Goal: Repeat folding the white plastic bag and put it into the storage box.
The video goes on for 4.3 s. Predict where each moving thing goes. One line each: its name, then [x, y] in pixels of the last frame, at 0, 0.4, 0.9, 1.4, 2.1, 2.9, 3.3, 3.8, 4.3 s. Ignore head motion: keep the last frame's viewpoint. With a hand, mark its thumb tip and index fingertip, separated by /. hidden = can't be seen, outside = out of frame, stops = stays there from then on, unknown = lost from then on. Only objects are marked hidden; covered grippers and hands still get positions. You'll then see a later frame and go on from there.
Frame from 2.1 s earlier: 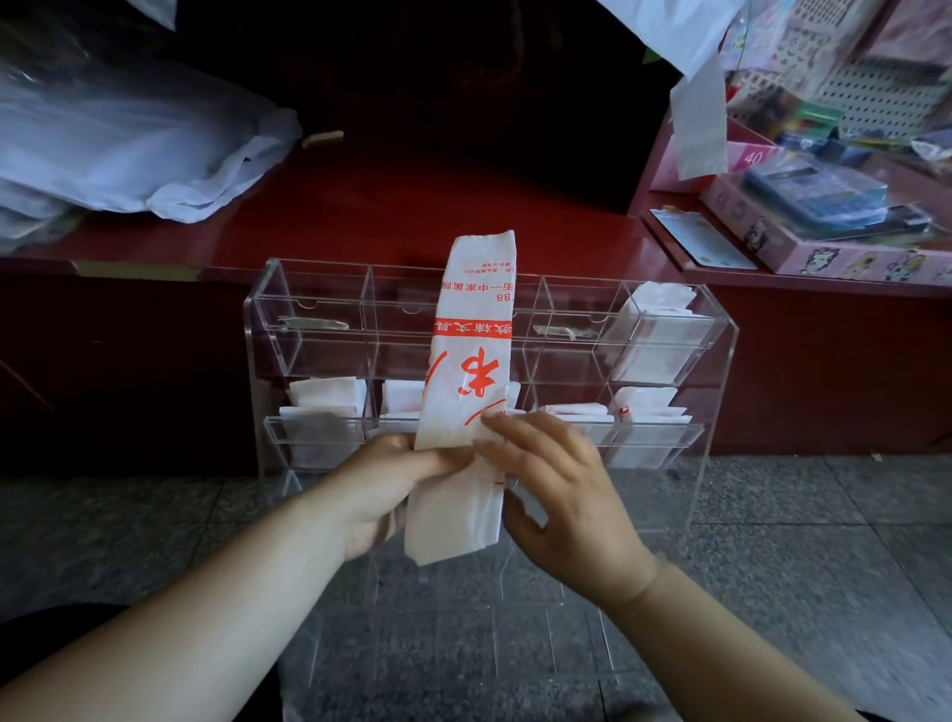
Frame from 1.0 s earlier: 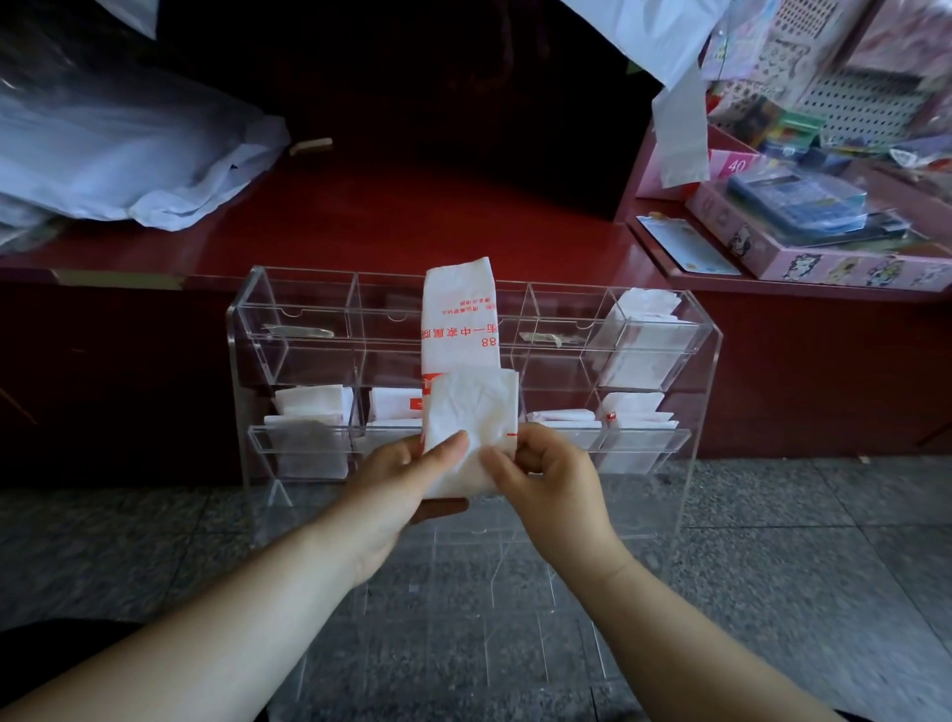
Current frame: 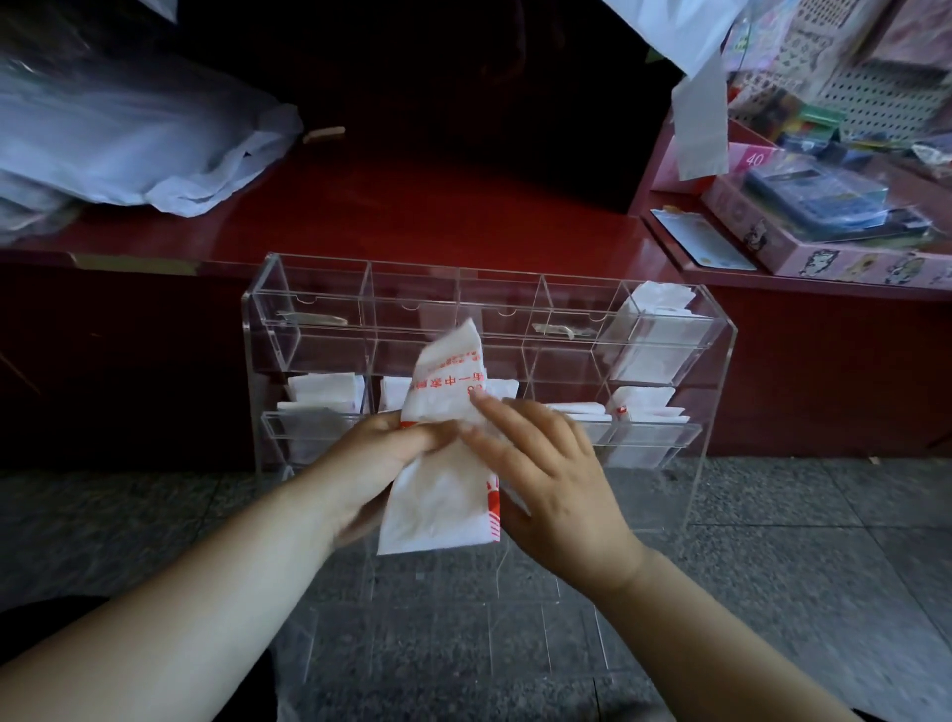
white plastic bag with bold red print: [443, 450] [458, 453] [503, 406] [510, 463] [617, 307] [605, 263] [574, 299] [572, 325] [568, 329]
left hand: [462, 425]/[479, 420] [449, 401]/[484, 409] [504, 416]/[500, 419] [490, 457]/[477, 490] [450, 384]/[458, 343] [445, 386]/[420, 306] [443, 385]/[422, 304] [446, 403]/[422, 311] [448, 401]/[421, 311]
right hand: [490, 462]/[464, 406] [469, 485]/[465, 461] [505, 429]/[525, 470] [516, 425]/[517, 428] [666, 301]/[660, 300] [643, 241]/[624, 243] [594, 260]/[588, 261] [568, 294]/[572, 288] [600, 267]/[607, 252]

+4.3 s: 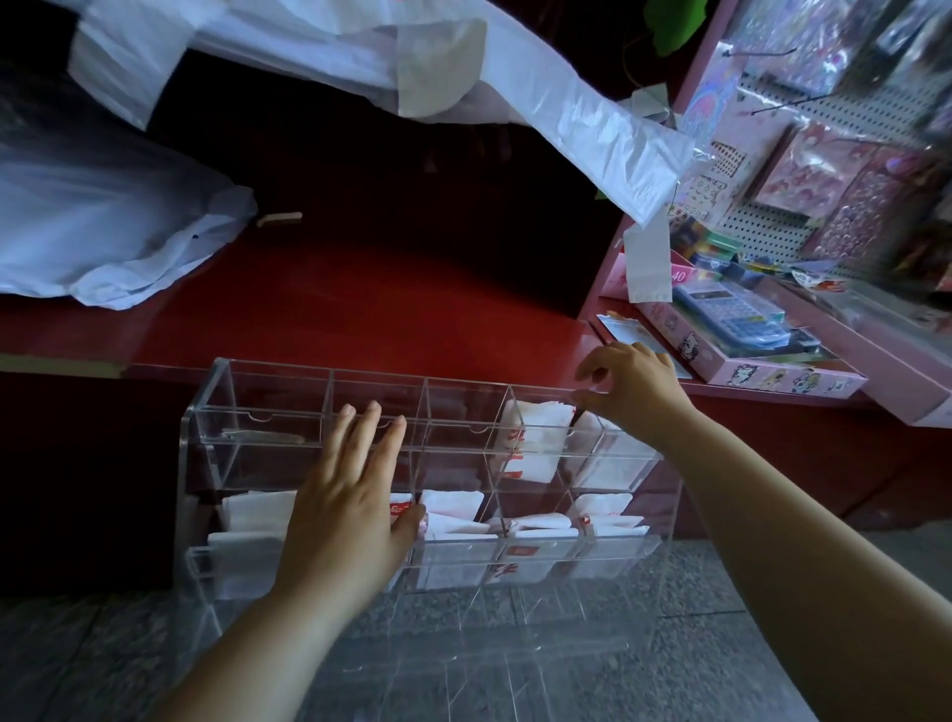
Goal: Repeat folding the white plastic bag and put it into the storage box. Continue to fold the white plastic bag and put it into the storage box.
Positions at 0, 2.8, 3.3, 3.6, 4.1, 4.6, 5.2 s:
white plastic bag with red logo and loose handles: hidden [458, 508] [417, 512] [425, 523] [465, 522] [465, 547] [484, 592]
left hand: [412, 522]/[388, 424] outside/[382, 540] [321, 536]/[327, 492] [327, 553]/[347, 506] [388, 621]/[382, 543] [322, 502]/[337, 506] [293, 472]/[310, 539]
right hand: [566, 382]/[571, 366] [560, 587]/[542, 564] [562, 533]/[561, 485] [561, 488]/[559, 468] [609, 484]/[616, 503] [603, 515]/[597, 516] [609, 483]/[586, 504]

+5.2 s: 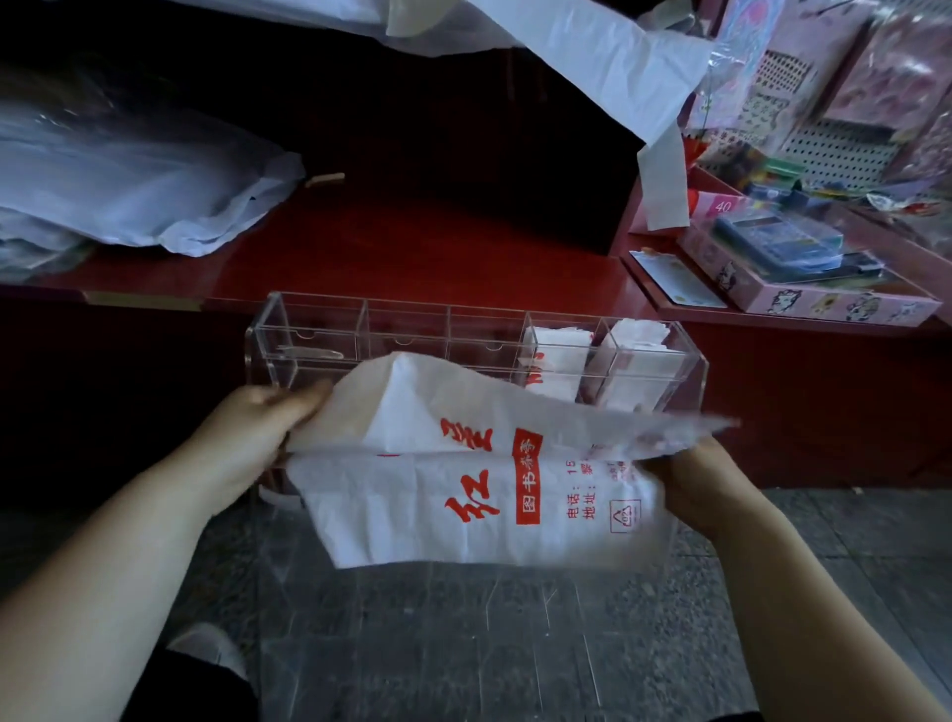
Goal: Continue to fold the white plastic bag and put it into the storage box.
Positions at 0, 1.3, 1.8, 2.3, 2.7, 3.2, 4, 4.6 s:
white plastic bag with red logo and loose handles: [483, 464] [499, 445] [463, 535] [470, 517] [482, 535] [483, 540] [454, 533] [468, 552]
left hand: [329, 371]/[342, 420] [499, 457]/[461, 482] [431, 420]/[442, 408] [477, 449]/[484, 389] [470, 467]/[466, 479] [473, 475]/[462, 472] [459, 429]/[440, 481] [497, 480]/[488, 510]
right hand: [594, 371]/[575, 392] [544, 455]/[557, 453] [519, 440]/[541, 451] [523, 430]/[547, 427] [506, 442]/[518, 426] [505, 437]/[523, 425] [508, 458]/[497, 456] [479, 475]/[475, 449]

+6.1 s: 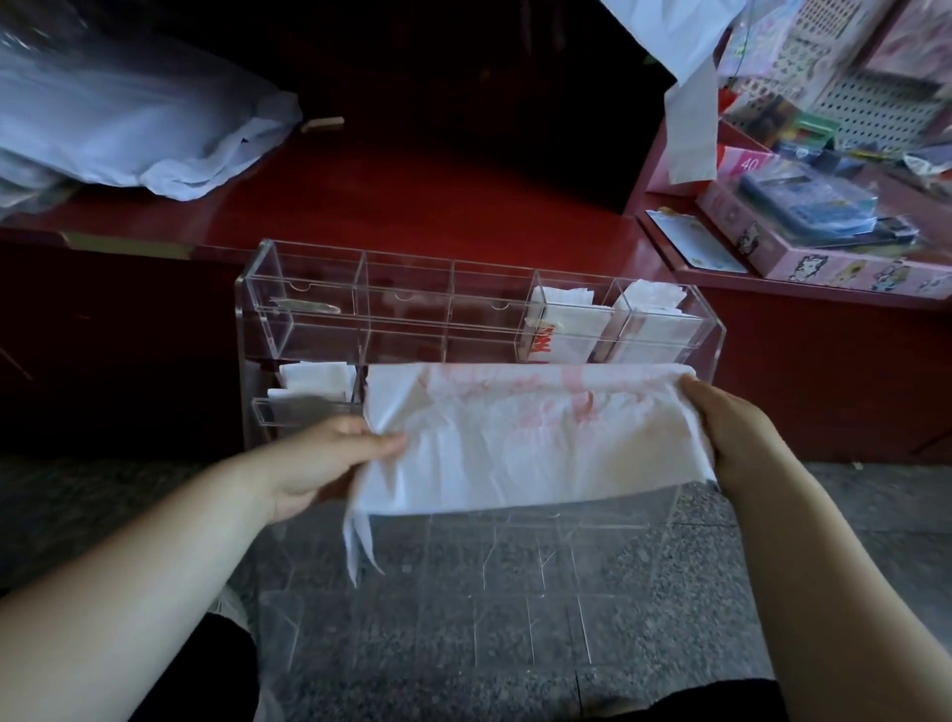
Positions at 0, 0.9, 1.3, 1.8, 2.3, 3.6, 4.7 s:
white plastic bag with red logo and loose handles: [528, 436] [491, 398] [499, 407] [512, 422] [493, 439] [458, 390] [437, 362]
left hand: [425, 443]/[419, 449] [348, 385]/[362, 391] unknown
right hand: [672, 377]/[655, 390] [618, 403]/[607, 409] unknown

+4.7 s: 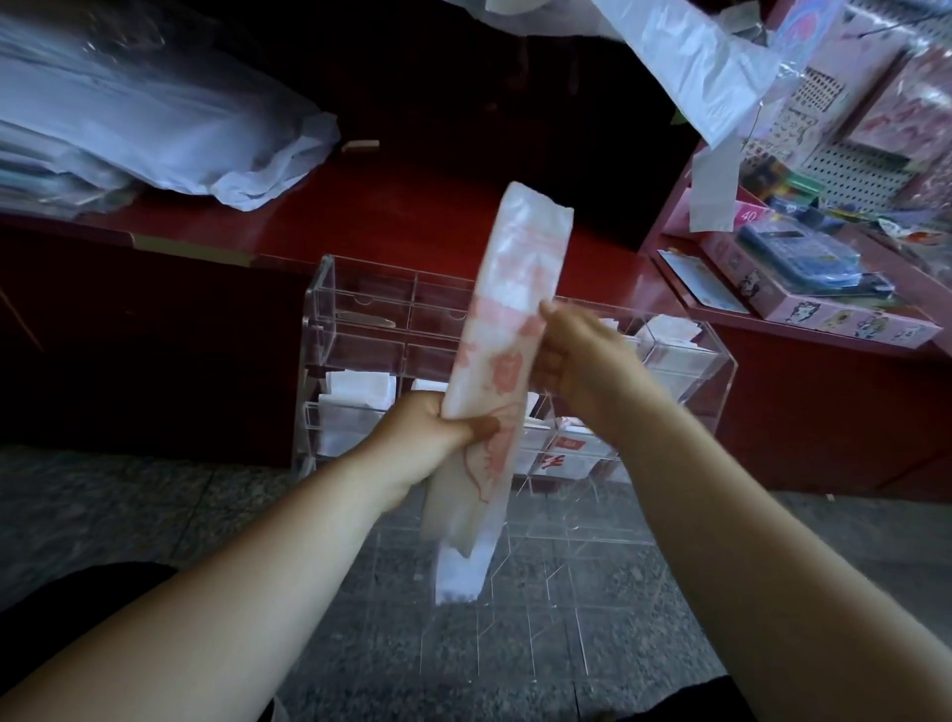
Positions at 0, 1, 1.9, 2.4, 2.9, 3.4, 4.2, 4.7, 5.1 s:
white plastic bag with red logo and loose handles: [498, 380] [474, 399] [473, 372] [479, 375] [468, 396] [476, 408] [502, 395] [523, 399] [534, 414]
left hand: [503, 420]/[502, 416] [507, 471]/[504, 451] [501, 464]/[510, 456] [506, 499]/[513, 473] [489, 432]/[495, 420] [495, 449]/[503, 439] [487, 447]/[496, 457] [535, 451]/[512, 457] [518, 468]/[530, 488]
right hand: [532, 303]/[519, 316] [482, 511]/[473, 526] [513, 465]/[497, 470] [548, 414]/[495, 438] [510, 453]/[506, 449] [535, 450]/[525, 438] [504, 485]/[500, 472] [519, 445]/[526, 469] [530, 428]/[513, 426]

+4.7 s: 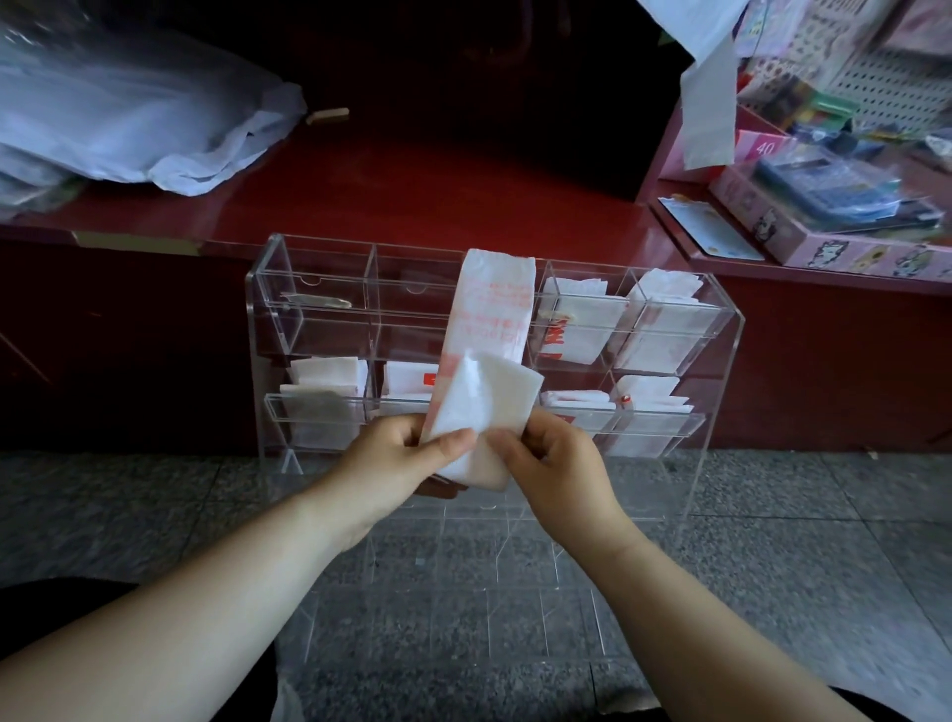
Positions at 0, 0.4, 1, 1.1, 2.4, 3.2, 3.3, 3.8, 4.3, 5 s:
white plastic bag with red logo and loose handles: [485, 375] [500, 391] [487, 455] [491, 460] [460, 433] [493, 411] [492, 417] [481, 416] [482, 419] [492, 460]
left hand: [497, 434]/[477, 440] [485, 452]/[498, 474] [482, 432]/[496, 428] [483, 425]/[494, 426] [461, 423]/[467, 400] [456, 388]/[490, 400] [453, 408]/[486, 403] [459, 410]/[489, 407] [483, 426]/[491, 414] [467, 448]/[465, 443]
right hand: [487, 427]/[491, 453] [494, 407]/[481, 406] [498, 414]/[489, 430] [498, 415]/[493, 430] [516, 407]/[514, 391] [482, 446]/[465, 448] [476, 441]/[464, 452] [478, 448]/[471, 460] [470, 445]/[491, 456] [492, 426]/[508, 391]

